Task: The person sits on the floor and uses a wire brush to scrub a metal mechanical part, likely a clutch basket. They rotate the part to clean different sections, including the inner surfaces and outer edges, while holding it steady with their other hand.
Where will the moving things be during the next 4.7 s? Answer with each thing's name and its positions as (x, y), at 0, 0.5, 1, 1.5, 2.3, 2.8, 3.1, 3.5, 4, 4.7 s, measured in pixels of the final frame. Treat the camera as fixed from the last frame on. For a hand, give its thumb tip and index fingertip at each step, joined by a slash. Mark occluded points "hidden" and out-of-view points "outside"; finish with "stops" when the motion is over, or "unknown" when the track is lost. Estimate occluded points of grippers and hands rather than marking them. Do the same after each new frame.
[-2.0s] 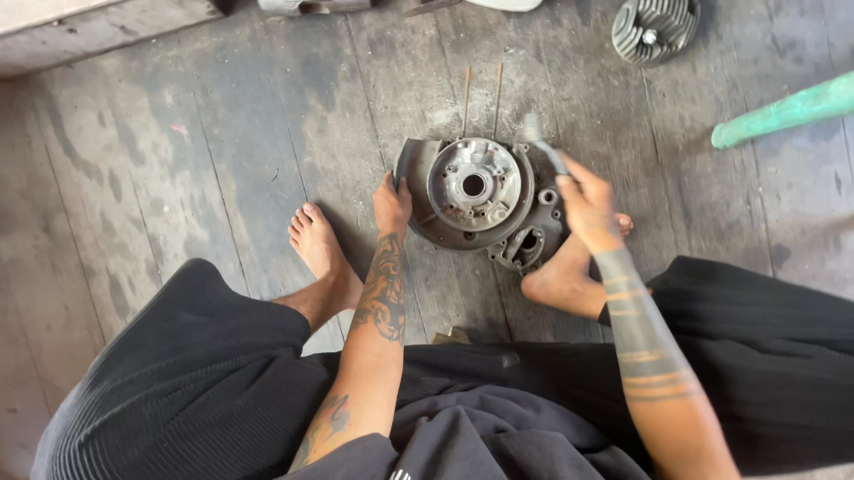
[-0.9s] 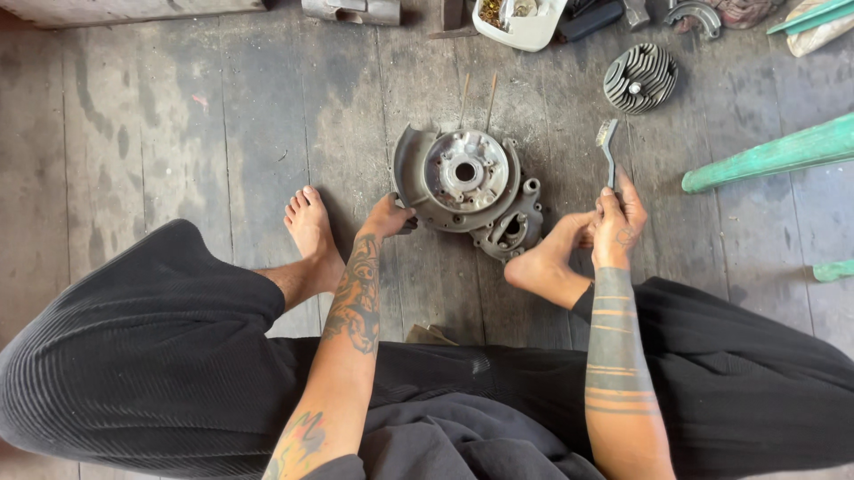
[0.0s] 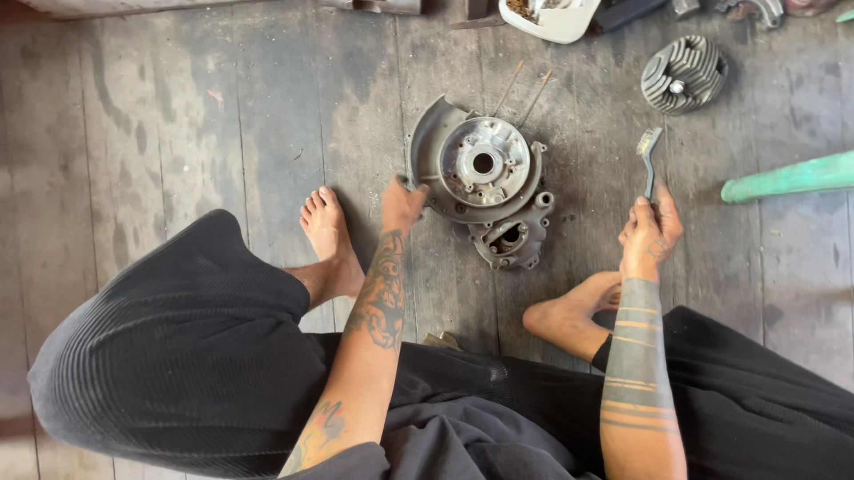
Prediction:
gray metal engine crankcase half: (480, 177) (480, 178) (479, 169) (472, 159) (461, 159) (466, 157) (469, 157) (474, 152) (466, 148) (479, 146)
small wire brush: (650, 167) (619, 162) (630, 161) (552, 165) (495, 144) (500, 141) (500, 141) (482, 165) (486, 152) (527, 148)
left hand: (424, 193)/(411, 182) (432, 197)/(420, 184) (433, 180)/(433, 168) (432, 148)/(423, 126) (430, 160)/(418, 137) (425, 159)/(418, 139) (431, 157)/(420, 136) (434, 159)/(424, 138) (427, 152)/(419, 133) (439, 148)/(433, 126)
right hand: (640, 200)/(655, 180) (615, 191)/(626, 170) (625, 190)/(639, 169) (570, 192)/(567, 169) (490, 172)/(482, 149) (489, 179)/(485, 155) (497, 170)/(499, 147) (485, 188)/(481, 162) (489, 184)/(478, 156) (537, 201)/(534, 180)

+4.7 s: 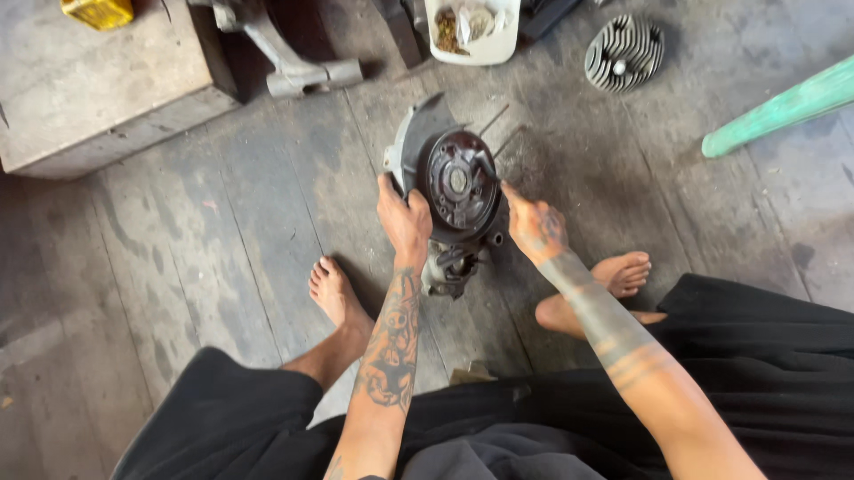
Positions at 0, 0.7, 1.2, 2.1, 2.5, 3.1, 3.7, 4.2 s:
gray metal engine crankcase half: (446, 188) (457, 195) (464, 192) (471, 194) (472, 194) (466, 196) (480, 195) (476, 198)
small wire brush: (492, 175) (506, 201) (516, 163) (523, 183) (518, 192) (528, 176) (522, 191) (528, 190)
left hand: (409, 201)/(399, 183) (425, 204)/(411, 185) (437, 204)/(420, 183) (450, 206)/(428, 177) (451, 208)/(432, 180) (439, 206)/(419, 180) (459, 208)/(439, 179) (455, 211)/(435, 182)
right hand: (517, 220)/(509, 201) (521, 217)/(518, 204) (534, 177)/(534, 188) (543, 197)/(542, 192) (541, 209)/(536, 202) (549, 196)/(543, 182) (538, 215)/(542, 212) (549, 208)/(559, 221)

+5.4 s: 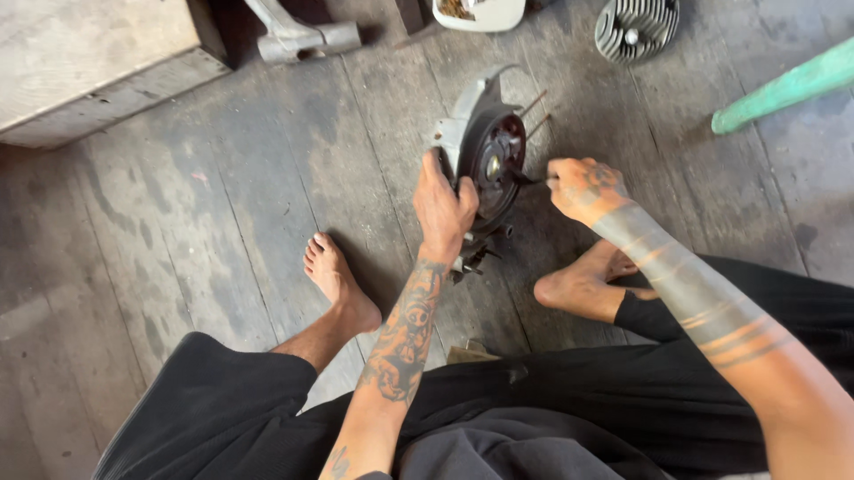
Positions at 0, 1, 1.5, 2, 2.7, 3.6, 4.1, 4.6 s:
gray metal engine crankcase half: (483, 171) (483, 170) (502, 168) (493, 173) (485, 169) (480, 166) (473, 169) (487, 170)
small wire brush: (536, 181) (519, 200) (537, 199) (522, 205) (521, 218) (514, 140) (534, 144) (530, 130)
left hand: (463, 183)/(439, 148) (461, 188)/(438, 152) (492, 199)/(462, 159) (478, 195)/(450, 157) (469, 190)/(443, 152) (451, 186)/(436, 155) (444, 189)/(424, 156) (465, 194)/(442, 160)
right hand: (542, 199)/(542, 196) (529, 203)/(533, 200) (536, 211)/(539, 208) (534, 215)/(538, 203) (538, 231)/(535, 222) (524, 168)/(516, 147) (543, 160)/(531, 147) (546, 133)/(532, 121)

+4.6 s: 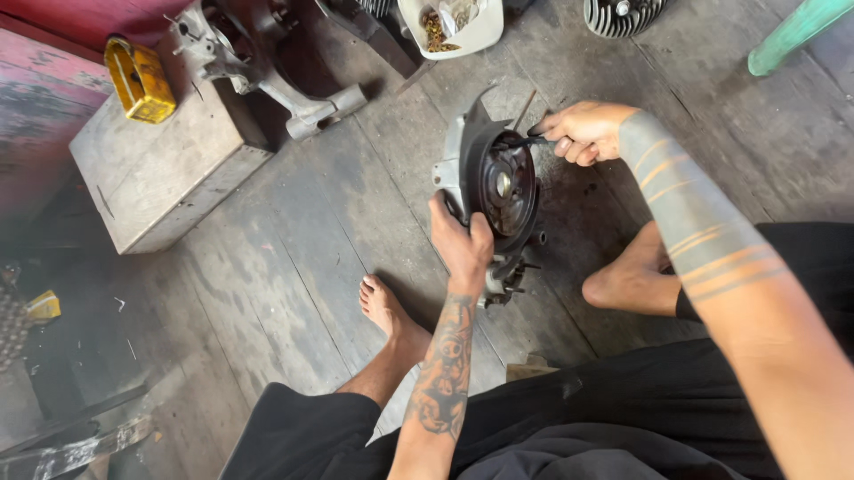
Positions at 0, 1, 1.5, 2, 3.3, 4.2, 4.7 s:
gray metal engine crankcase half: (491, 191) (497, 179) (480, 182) (480, 171) (477, 177) (483, 177) (485, 181)
small wire brush: (530, 140) (544, 155) (500, 197) (505, 187) (540, 173) (541, 151) (545, 148)
left hand: (475, 219)/(447, 192) (485, 217)/(454, 183) (471, 210)/(443, 184) (462, 208)/(437, 181) (449, 205)/(429, 178) (463, 206)/(437, 176) (463, 207)/(438, 177)
right hand: (545, 139)/(531, 131) (543, 162)/(547, 152) (522, 207)/(503, 193) (526, 210)/(501, 190) (548, 180)/(547, 172) (556, 153)/(564, 148) (569, 140)/(571, 133)

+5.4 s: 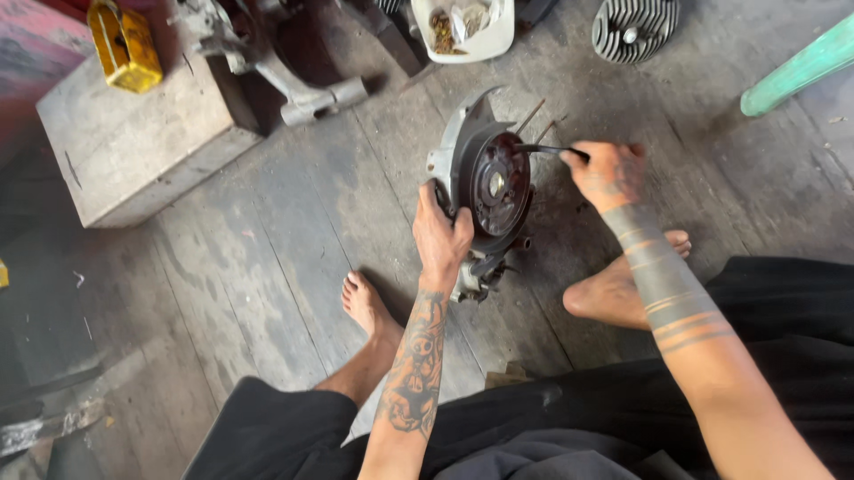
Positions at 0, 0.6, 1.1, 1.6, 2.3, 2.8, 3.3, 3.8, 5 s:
gray metal engine crankcase half: (483, 191) (480, 192) (481, 189) (476, 190) (482, 193) (488, 199) (483, 197) (482, 194) (431, 158)
small wire brush: (551, 149) (532, 145) (588, 159) (601, 176) (534, 151) (546, 150) (530, 161) (526, 158) (716, 123)
left hand: (462, 216)/(438, 183) (458, 213)/(434, 180) (461, 214)/(435, 181) (455, 210)/(429, 180) (468, 217)/(441, 183) (477, 220)/(452, 188) (473, 221)/(446, 190) (472, 220)/(443, 189) (402, 173)/(396, 124)
right hand: (564, 156)/(573, 146) (536, 152)/(540, 145) (583, 158)/(589, 149) (608, 174)/(618, 162) (555, 163)/(562, 151) (546, 155)/(558, 145) (535, 170)/(545, 166) (537, 170)/(545, 176) (728, 137)/(720, 160)

